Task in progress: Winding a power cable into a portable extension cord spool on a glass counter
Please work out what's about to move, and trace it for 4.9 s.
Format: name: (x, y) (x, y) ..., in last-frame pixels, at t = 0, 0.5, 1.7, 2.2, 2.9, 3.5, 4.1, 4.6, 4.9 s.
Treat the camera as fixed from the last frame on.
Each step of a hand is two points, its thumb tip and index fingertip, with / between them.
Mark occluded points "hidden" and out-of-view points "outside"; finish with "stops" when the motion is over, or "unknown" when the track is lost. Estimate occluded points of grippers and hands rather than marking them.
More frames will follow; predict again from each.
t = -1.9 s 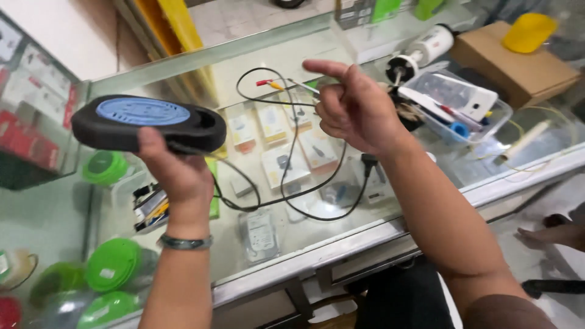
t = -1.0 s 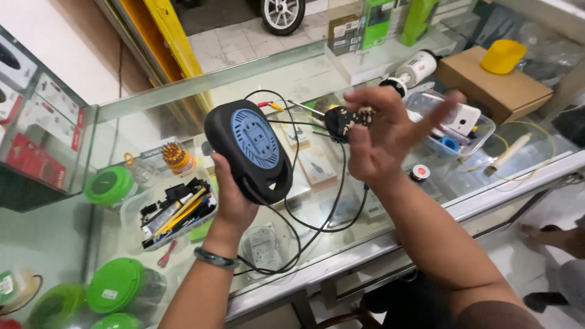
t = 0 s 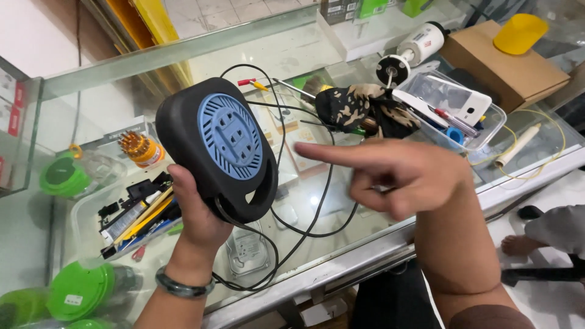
black and blue extension cord spool: (218, 148) (224, 152) (227, 155) (225, 153) (250, 161) (248, 153) (257, 152) (236, 156) (270, 156)
left hand: (170, 169)/(214, 119) (186, 181)/(224, 123) (185, 177)/(225, 125) (197, 173)/(226, 129) (225, 171)/(242, 118) (230, 155)/(238, 125) (269, 184)/(235, 120) (217, 189)/(240, 132) (288, 220)/(245, 133)
right hand: (397, 213)/(305, 155) (354, 236)/(261, 178) (357, 242)/(262, 178) (288, 158)/(285, 140) (269, 163)/(269, 139) (292, 125)/(290, 121) (272, 146)/(261, 142) (263, 163)/(277, 163) (284, 152)/(284, 169)

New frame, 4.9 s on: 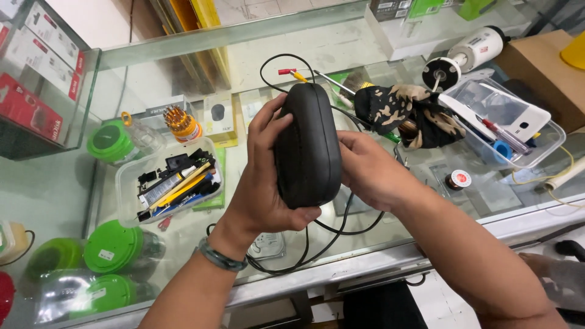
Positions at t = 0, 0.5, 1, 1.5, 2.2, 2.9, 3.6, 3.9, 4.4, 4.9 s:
black and blue extension cord spool: (308, 144) (306, 154) (287, 158) (268, 128) (150, 105) (233, 122) (219, 132) (226, 126) (197, 112) (195, 114)
black power cable with plug: (338, 233) (338, 233) (319, 195) (305, 174) (288, 197) (314, 173) (311, 226) (312, 215) (303, 146) (317, 176)
left hand: (320, 210)/(290, 118) (323, 215)/(290, 122) (275, 179)/(275, 123) (288, 151)/(236, 89) (192, 122)/(82, 106) (266, 135)/(185, 101) (183, 142)/(213, 106) (182, 137)/(227, 100) (177, 120)/(207, 99) (189, 120)/(181, 95)
right hand: (320, 144)/(318, 161) (319, 145)/(301, 148) (305, 166)/(308, 136) (309, 163)/(307, 174) (280, 224)/(294, 211) (327, 145)/(302, 168) (277, 174)/(280, 165) (305, 149)/(303, 155) (309, 139)/(313, 143) (303, 157)/(288, 163)

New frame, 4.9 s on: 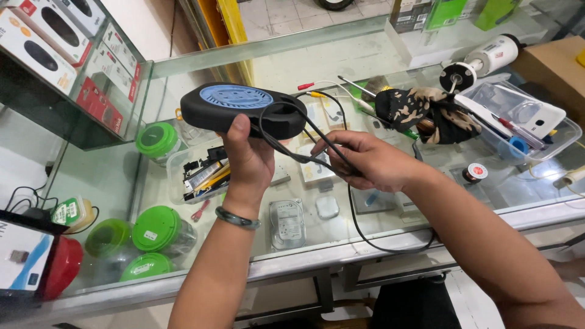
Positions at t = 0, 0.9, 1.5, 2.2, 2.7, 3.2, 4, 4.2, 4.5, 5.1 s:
black and blue extension cord spool: (242, 110) (226, 113) (214, 113) (261, 127) (280, 135) (248, 134) (374, 183) (357, 159) (317, 126) (342, 91)
black power cable with plug: (343, 167) (335, 150) (324, 170) (345, 162) (336, 181) (331, 175) (357, 100) (365, 116) (380, 190) (361, 175)
left hand: (239, 114)/(232, 94) (285, 111)/(162, 118) (258, 118)/(176, 105) (315, 161)/(279, 122) (324, 166)/(234, 137) (211, 161)/(229, 102) (362, 209)/(378, 166) (373, 193)/(365, 143) (349, 157)/(296, 106) (339, 161)/(262, 83)
right hand: (331, 148)/(317, 153) (329, 151)/(322, 132) (324, 173)/(322, 173) (340, 123)/(320, 139) (341, 182)/(328, 176) (322, 160)/(324, 163) (362, 103)/(352, 107) (372, 116)/(363, 120) (395, 126)/(363, 134) (387, 91)/(372, 87)

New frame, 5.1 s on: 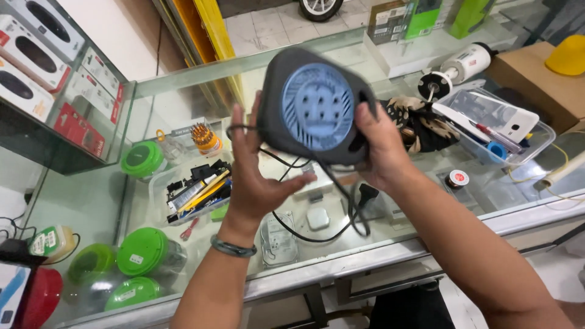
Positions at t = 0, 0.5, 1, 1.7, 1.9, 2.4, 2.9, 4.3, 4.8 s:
black and blue extension cord spool: (316, 108) (399, 56) (388, 61) (295, 153) (299, 124) (282, 143) (314, 159) (303, 162) (311, 169)
black power cable with plug: (338, 192) (320, 142) (325, 264) stops
left hand: (316, 178)/(234, 105) (286, 146)/(285, 151) (317, 160)/(304, 122) (207, 180)/(238, 91) (301, 228)/(234, 108) (297, 182)/(250, 97) (324, 206)/(289, 113) (301, 186)/(295, 103) (306, 179)/(305, 112)
right hand: (359, 107)/(346, 102) (414, 85)/(421, 77) (416, 91)/(398, 73) (338, 126)/(317, 125) (338, 121)/(322, 127) (324, 143)/(323, 143) (324, 145)/(332, 179) (324, 157)/(318, 143) (326, 144)/(330, 167)

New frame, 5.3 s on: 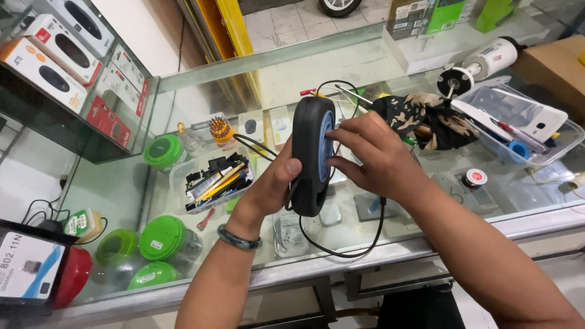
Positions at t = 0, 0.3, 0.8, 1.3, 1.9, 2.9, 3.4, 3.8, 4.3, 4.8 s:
black and blue extension cord spool: (313, 155) (313, 157) (316, 159) (331, 151) (331, 148) (318, 144) (314, 146) (315, 147) (334, 148) (312, 141)
left hand: (300, 159)/(310, 113) (307, 164)/(313, 109) (312, 167)/(302, 125) (317, 217)/(318, 117) (336, 200)/(323, 115) (309, 157)/(318, 112) (283, 160)/(320, 142) (290, 163)/(323, 139) (330, 192)/(323, 117) (257, 140)/(328, 131)
right hand: (328, 154)/(328, 133) (331, 160)/(328, 136) (325, 158)/(327, 143) (350, 155)/(351, 133) (356, 133)/(343, 156) (344, 135)/(348, 119) (337, 145)/(320, 133) (328, 153)/(326, 131) (348, 134)/(337, 162) (333, 143)/(321, 119)

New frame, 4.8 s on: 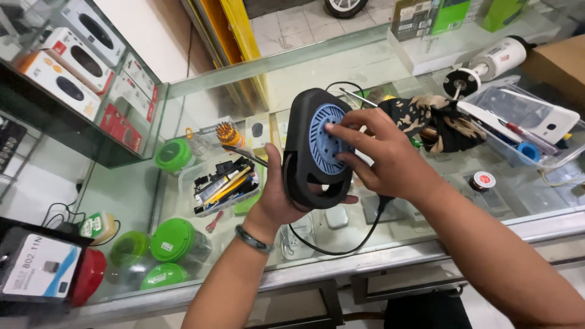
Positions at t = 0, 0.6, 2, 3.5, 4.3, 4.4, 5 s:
black and blue extension cord spool: (320, 148) (311, 143) (241, 138) (196, 138) (240, 137) (247, 138) (249, 134)
black power cable with plug: (334, 253) (334, 253) (300, 187) hidden (324, 216) stops
left hand: (265, 147)/(335, 137) (262, 140)/(322, 122) (210, 147)/(256, 114) (166, 160)/(190, 120) (208, 156)/(248, 116) stops
right hand: (340, 150)/(328, 127) (298, 126)/(343, 144) (275, 154)/(293, 152) unknown

